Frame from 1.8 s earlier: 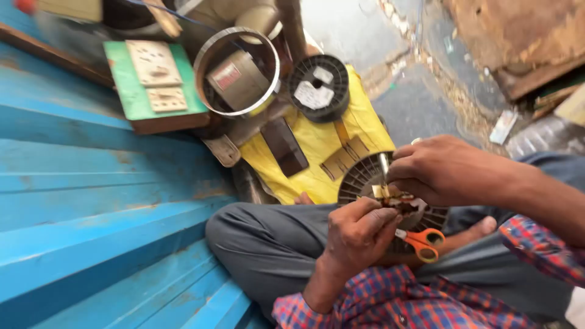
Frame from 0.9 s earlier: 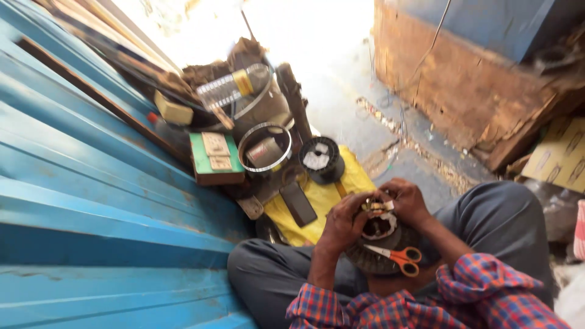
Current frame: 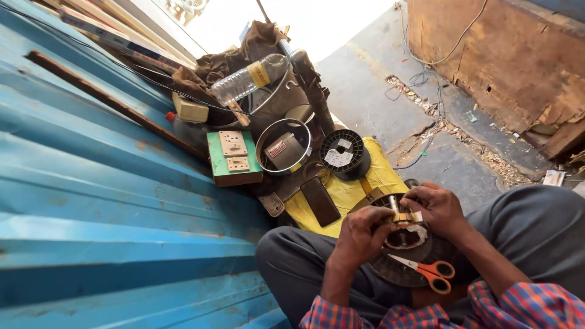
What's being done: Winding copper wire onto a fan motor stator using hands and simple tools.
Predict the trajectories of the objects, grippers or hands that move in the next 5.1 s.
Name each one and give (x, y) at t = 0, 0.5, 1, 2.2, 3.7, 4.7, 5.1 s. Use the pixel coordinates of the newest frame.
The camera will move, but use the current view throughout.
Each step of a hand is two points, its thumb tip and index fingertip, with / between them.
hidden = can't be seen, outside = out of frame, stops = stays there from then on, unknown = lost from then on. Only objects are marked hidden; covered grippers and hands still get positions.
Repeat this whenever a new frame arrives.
fan motor stator with steel shaft: (403, 219) (415, 232) (418, 244) (422, 246) (400, 239) (415, 237) (374, 227)
thin copper wire: hidden hidden (535, 258) hidden hidden hidden (412, 217)
left hand: (393, 225)/(390, 214) (406, 234)/(394, 203) (409, 220)/(411, 217) (424, 214)/(413, 209) (414, 262)/(410, 254) (417, 223)/(412, 215) (378, 235)/(374, 233)
right hand: (403, 203)/(407, 198) (419, 210)/(421, 203) (471, 319)/(467, 312) (476, 230)/(463, 220) (446, 287)/(435, 277) (514, 250)/(503, 240) (417, 202)/(415, 195)

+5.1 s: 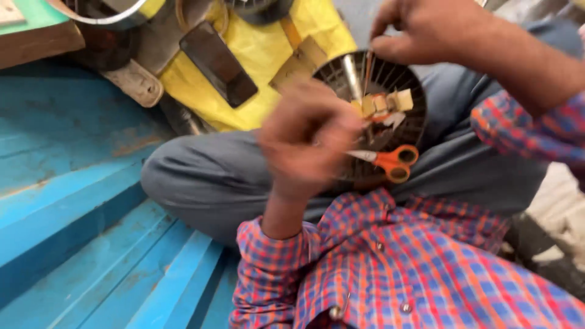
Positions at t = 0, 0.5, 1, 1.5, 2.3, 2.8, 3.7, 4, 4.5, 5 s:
fan motor stator with steel shaft: (375, 106) (375, 106) (382, 101) (374, 109) (383, 97) (384, 111) (373, 112) (373, 109) (384, 110) (386, 108)
thin copper wire: (368, 73) (436, 80) (536, 90) (538, 80) (542, 63) hidden hidden hidden hidden (379, 79)
left hand: (355, 117)/(348, 114) (383, 160)/(388, 155) (377, 80)/(378, 72) (379, 88)/(366, 76) (369, 116)/(382, 108) (391, 67)/(381, 60) (373, 144)/(371, 137) (379, 96)/(371, 79) (407, 52)/(398, 37) (384, 93)/(376, 91)
right hand: (382, 48)/(379, 37) (390, 107)/(380, 101) (425, 178)/(414, 170) (455, 116)/(446, 109) (407, 186)/(417, 173) (431, 143)/(426, 127) (385, 92)/(376, 87) (430, 161)/(415, 151) (420, 74)/(414, 64) (412, 49)/(412, 36)

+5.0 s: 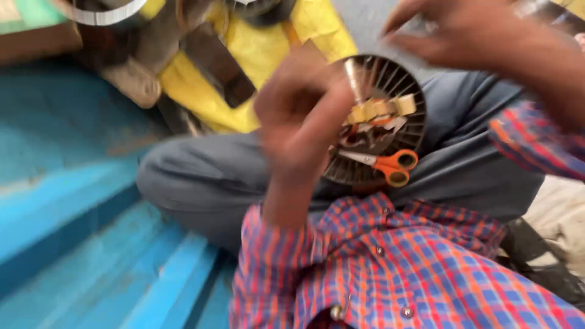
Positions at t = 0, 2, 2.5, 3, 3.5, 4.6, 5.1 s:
fan motor stator with steel shaft: (375, 111) (361, 110) (362, 125) (369, 105) (361, 101) (380, 99) (350, 87)
thin copper wire: (373, 78) hidden hidden (536, 85) hidden (402, 77) (399, 73)
left hand: (372, 96)/(364, 93) (370, 44)/(355, 41) (384, 174)/(382, 164) (356, 90)/(357, 77) (354, 72)/(351, 60) (326, 115)/(321, 109) (339, 89)/(338, 91)
right hand: (405, 46)/(406, 32) (437, 5)/(444, 4) (385, 117)/(375, 110) (426, 179)/(404, 172) (444, 133)/(427, 126) (391, 65)/(389, 60) unknown

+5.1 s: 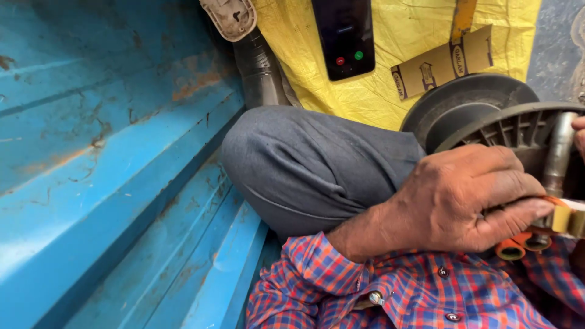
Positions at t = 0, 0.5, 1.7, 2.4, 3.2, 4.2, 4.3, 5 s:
fan motor stator with steel shaft: (558, 215) (572, 225) (543, 220) (546, 215) (547, 218) (547, 212) (547, 213) (554, 228)
thin copper wire: (574, 177) outside hidden hidden hidden hidden hidden hidden
left hand: (549, 215)/(531, 202) (554, 225)/(535, 209) outside (335, 39)/(323, 12) (345, 38)/(334, 7) (341, 45)/(331, 14) (342, 42)/(332, 13) (350, 34)/(347, 18)

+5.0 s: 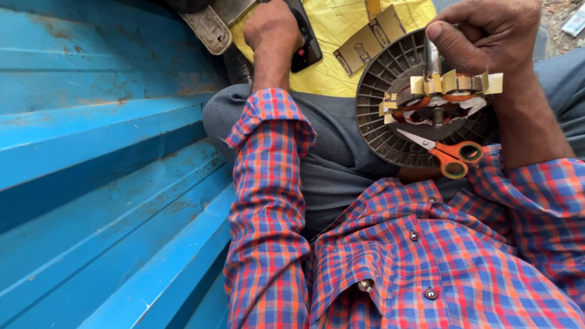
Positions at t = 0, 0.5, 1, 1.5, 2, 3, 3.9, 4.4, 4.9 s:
fan motor stator with steel shaft: (441, 86) (460, 96) (453, 88) (455, 85) (448, 88) (460, 90) (468, 82) (473, 61) (473, 61)
thin copper wire: hidden hidden (476, 81) (466, 70) (466, 67) (507, 26) (473, 51) (461, 59) (531, 80)
left hand: (285, 34)/(281, 25) (458, 130)/(456, 105) (468, 125)/(473, 98) (466, 116)/(466, 97) (468, 134)/(465, 117) (457, 106)/(460, 91) (475, 71)/(475, 57) (488, 32)/(472, 19) (443, 149)/(456, 132)
right hand: (436, 27)/(437, 28) (420, 37)/(428, 35) (492, 75)/(490, 62) (485, 63)/(481, 42) (486, 37)/(479, 31) (475, 95)/(488, 85) (473, 50)/(464, 39) (492, 32)/(497, 28) (477, 128)/(455, 112)

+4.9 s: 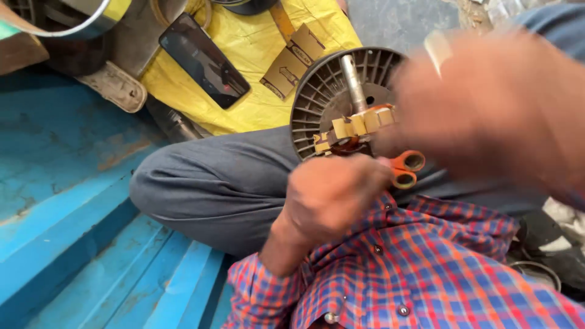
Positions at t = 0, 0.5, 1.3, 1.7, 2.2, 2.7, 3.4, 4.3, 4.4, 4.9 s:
fan motor stator with steel shaft: (362, 124) (377, 113) (360, 122) (379, 110) (368, 107) stops
thin copper wire: (453, 77) (557, 105) hidden hidden (382, 60) (378, 55) (373, 47) (370, 58) stops
left hand: (379, 183)/(386, 168) (383, 109)/(377, 94) (389, 176)/(389, 164) (389, 58)/(370, 49) (373, 112)/(359, 108) (383, 173)/(393, 159) (279, 84)/(267, 74) (294, 83)/(276, 67) stops
right hand: (408, 148)/(383, 137) (444, 168)/(426, 159) (416, 192)/(390, 189) (428, 132)/(403, 118) (409, 21)/(409, 14) (415, 132)/(392, 119) (379, 8)/(383, 9) (371, 22)/(362, 23) stops

